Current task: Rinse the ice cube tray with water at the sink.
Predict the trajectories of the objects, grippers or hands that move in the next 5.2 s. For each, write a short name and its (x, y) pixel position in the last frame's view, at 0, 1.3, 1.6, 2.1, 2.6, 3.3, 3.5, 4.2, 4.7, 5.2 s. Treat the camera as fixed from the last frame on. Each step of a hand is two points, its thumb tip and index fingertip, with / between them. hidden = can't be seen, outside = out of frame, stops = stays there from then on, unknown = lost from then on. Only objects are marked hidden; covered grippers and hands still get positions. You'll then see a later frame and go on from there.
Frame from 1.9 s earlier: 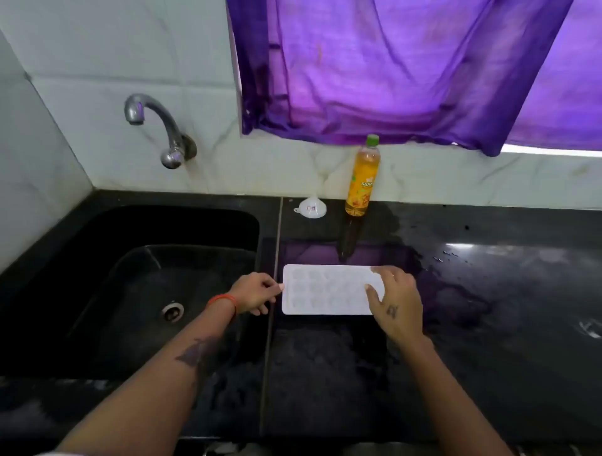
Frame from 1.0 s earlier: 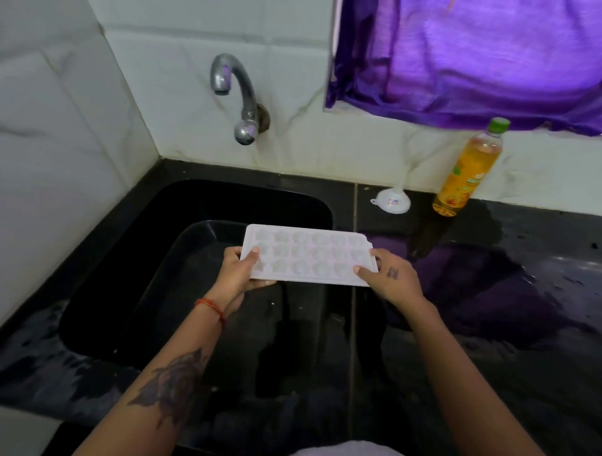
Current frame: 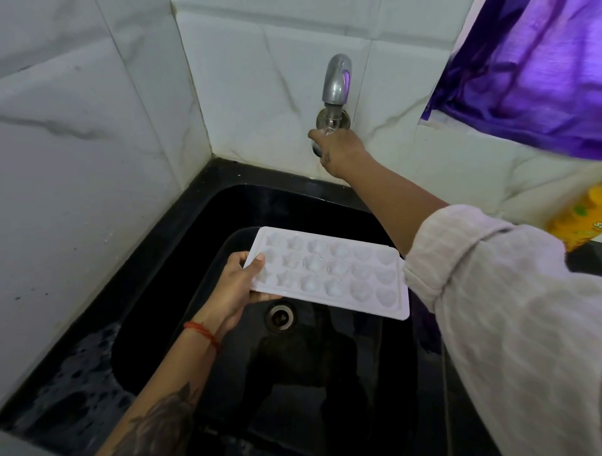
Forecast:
white ice cube tray: (327, 272) (343, 242) (313, 236) (342, 227) (303, 233) (300, 223) (341, 233) (306, 263) (369, 261) (344, 247)
left hand: (262, 253)/(261, 257) (286, 244)/(296, 228) (253, 251)/(262, 249) (284, 247)/(287, 245) (250, 215)/(245, 204) (251, 258)/(256, 254) (286, 264)/(291, 268) (233, 234)/(257, 249) (303, 240)/(315, 226) (279, 242)/(279, 219)
right hand: (328, 153)/(317, 136) (395, 258)/(409, 242) (349, 229)/(362, 200) (385, 213)/(391, 193) (349, 256)/(361, 245) (333, 200)/(339, 187) (380, 204)/(384, 201) (378, 267)/(373, 255) (431, 272)/(429, 257) (408, 247)/(411, 230)

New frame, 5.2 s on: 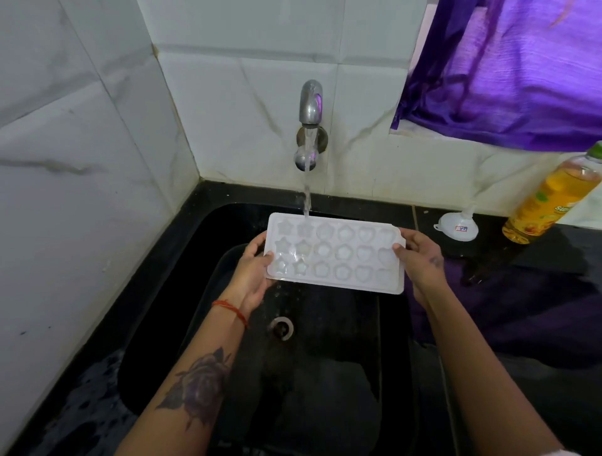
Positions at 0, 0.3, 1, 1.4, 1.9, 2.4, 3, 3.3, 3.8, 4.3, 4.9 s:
white ice cube tray: (335, 252) (283, 245) (316, 243) (322, 239) (268, 247) (284, 251) (297, 258) (323, 271) (341, 270) (343, 260) (339, 264)
left hand: (273, 254)/(271, 232) (220, 244)/(218, 226) (250, 253)/(255, 249) (267, 227)/(264, 216) (207, 244)/(207, 234) (224, 249)/(225, 239) (238, 257)/(239, 248) (262, 290)/(269, 285) (291, 311)/(286, 285) (277, 291)/(264, 261) (277, 288)/(251, 239)
right hand: (394, 245)/(395, 229) (342, 235)/(340, 225) (369, 218)/(361, 200) (384, 241)/(379, 225) (320, 208)/(323, 214) (299, 153)/(299, 159) (347, 243)/(351, 248) (371, 256)/(366, 245) (381, 253)/(381, 240) (416, 261)/(413, 253) (436, 278)/(421, 271)

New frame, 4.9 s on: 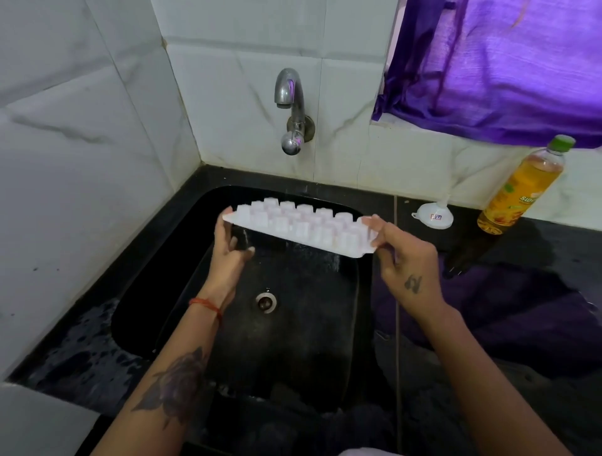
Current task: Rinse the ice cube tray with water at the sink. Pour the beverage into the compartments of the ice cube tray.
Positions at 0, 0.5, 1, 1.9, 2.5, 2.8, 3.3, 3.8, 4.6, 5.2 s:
white ice cube tray: (301, 227) (306, 256) (452, 308) (501, 362) stops
plastic bottle of orange drink: (521, 189) (521, 189) (521, 189) (521, 189) (522, 193) (568, 236) (585, 280) (590, 282) outside (599, 283)
green bottle cap: (562, 143) (562, 143) (562, 143) (562, 143) (561, 146) outside outside outside outside outside
left hand: (252, 252)/(231, 207) (261, 272)/(246, 234) (384, 292)/(378, 269) (493, 293)/(474, 254) (485, 300)/(466, 263) (495, 273)/(483, 254) outside/(598, 247) outside/(595, 237) outside outside
right hand: (384, 242)/(367, 232) (371, 276)/(382, 273) (520, 325)/(522, 307) (559, 276)/(565, 262) (505, 190)/(536, 182) (548, 234)/(586, 220) (568, 304)/(593, 265) outside outside outside

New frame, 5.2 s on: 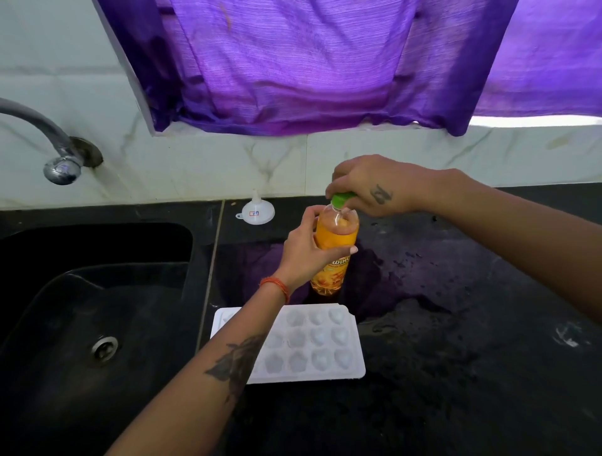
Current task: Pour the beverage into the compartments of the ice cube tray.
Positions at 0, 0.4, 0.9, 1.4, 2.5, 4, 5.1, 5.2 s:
plastic bottle of orange drink: (334, 248) (332, 250) (332, 249) (332, 248) (334, 247) (329, 232) (307, 265) (301, 269)
green bottle cap: (342, 199) (335, 201) (340, 198) (340, 196) (369, 196) (369, 277) hidden hidden
small white funnel: (257, 211) (257, 211) (257, 211) (257, 211) (257, 211) (257, 209) (217, 287) (216, 288)
left hand: (356, 247)/(331, 210) (353, 249)/(328, 211) (351, 249)/(332, 210) (351, 250)/(332, 209) (349, 249)/(330, 209) (250, 196)/(252, 196) (230, 302)/(206, 279) (228, 303)/(204, 280)
right hand: (332, 202)/(321, 190) (327, 203)/(322, 192) (332, 208)/(320, 186) (326, 209)/(316, 186) (360, 208)/(368, 187) (303, 257)/(339, 219) (291, 273)/(319, 224) (287, 279)/(311, 227)

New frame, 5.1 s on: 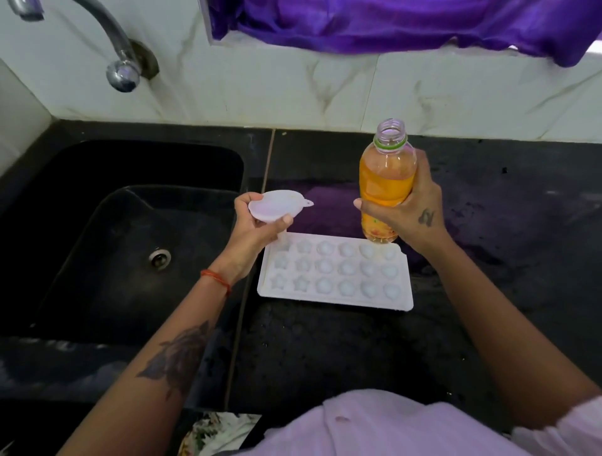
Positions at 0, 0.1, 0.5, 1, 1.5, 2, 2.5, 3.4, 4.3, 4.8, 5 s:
plastic bottle of orange drink: (386, 186) (380, 188) (367, 193) (362, 202) (369, 207) (367, 207) (379, 206) (400, 215) (416, 221) (424, 224) (422, 223)
small white funnel: (277, 206) (276, 208) (278, 217) (280, 224) (280, 226) (280, 226) (291, 217) (311, 227) (332, 226) (340, 231) (340, 231)
left hand: (291, 221)/(265, 199) (289, 222)/(264, 199) (295, 240)/(273, 196) (290, 247)/(271, 202) (290, 247)/(272, 202) (290, 247)/(272, 200) (296, 238)/(280, 193) (309, 249)/(302, 205) (325, 249)/(319, 201) (332, 253)/(326, 206) (332, 254)/(327, 207)
right hand: (357, 200)/(394, 150) (353, 204)/(386, 152) (344, 218)/(363, 163) (345, 225)/(351, 173) (351, 223)/(341, 175) (348, 223)/(341, 175) (359, 227)/(360, 175) (378, 229)/(371, 183) (391, 235)/(389, 186) (400, 235)/(394, 188) (398, 235)/(393, 189)

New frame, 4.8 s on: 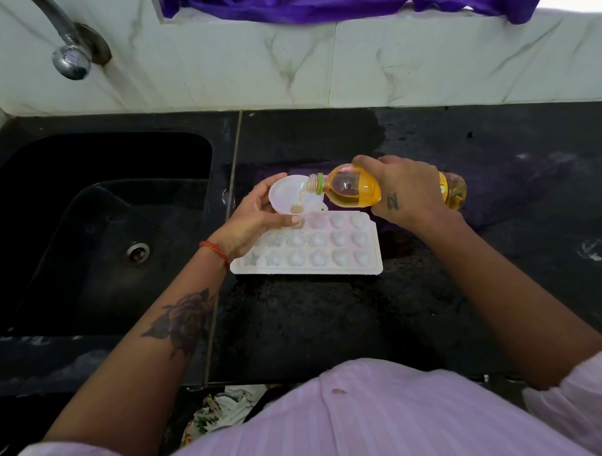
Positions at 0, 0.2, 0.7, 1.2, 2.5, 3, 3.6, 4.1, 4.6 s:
plastic bottle of orange drink: (387, 188) (385, 188) (390, 186) (409, 193) (437, 194) (433, 195) (461, 200) (463, 200) (439, 189)
small white funnel: (296, 196) (296, 197) (301, 190) (318, 195) (342, 193) (342, 191) (362, 192) (365, 193) (351, 188)
left hand: (299, 224)/(291, 180) (299, 225)/(292, 181) (304, 219)/(296, 174) (318, 223)/(312, 179) (339, 219)/(335, 178) (340, 217)/(336, 175) (360, 218)/(356, 176) (365, 220)/(360, 177) (353, 217)/(342, 172)
right hand: (365, 202)/(355, 156) (364, 202)/(354, 156) (371, 207)/(367, 154) (387, 202)/(377, 160) (413, 203)/(405, 159) (407, 209)/(409, 159) (435, 205)/(430, 160) (435, 205)/(432, 163) (415, 211)/(414, 157)

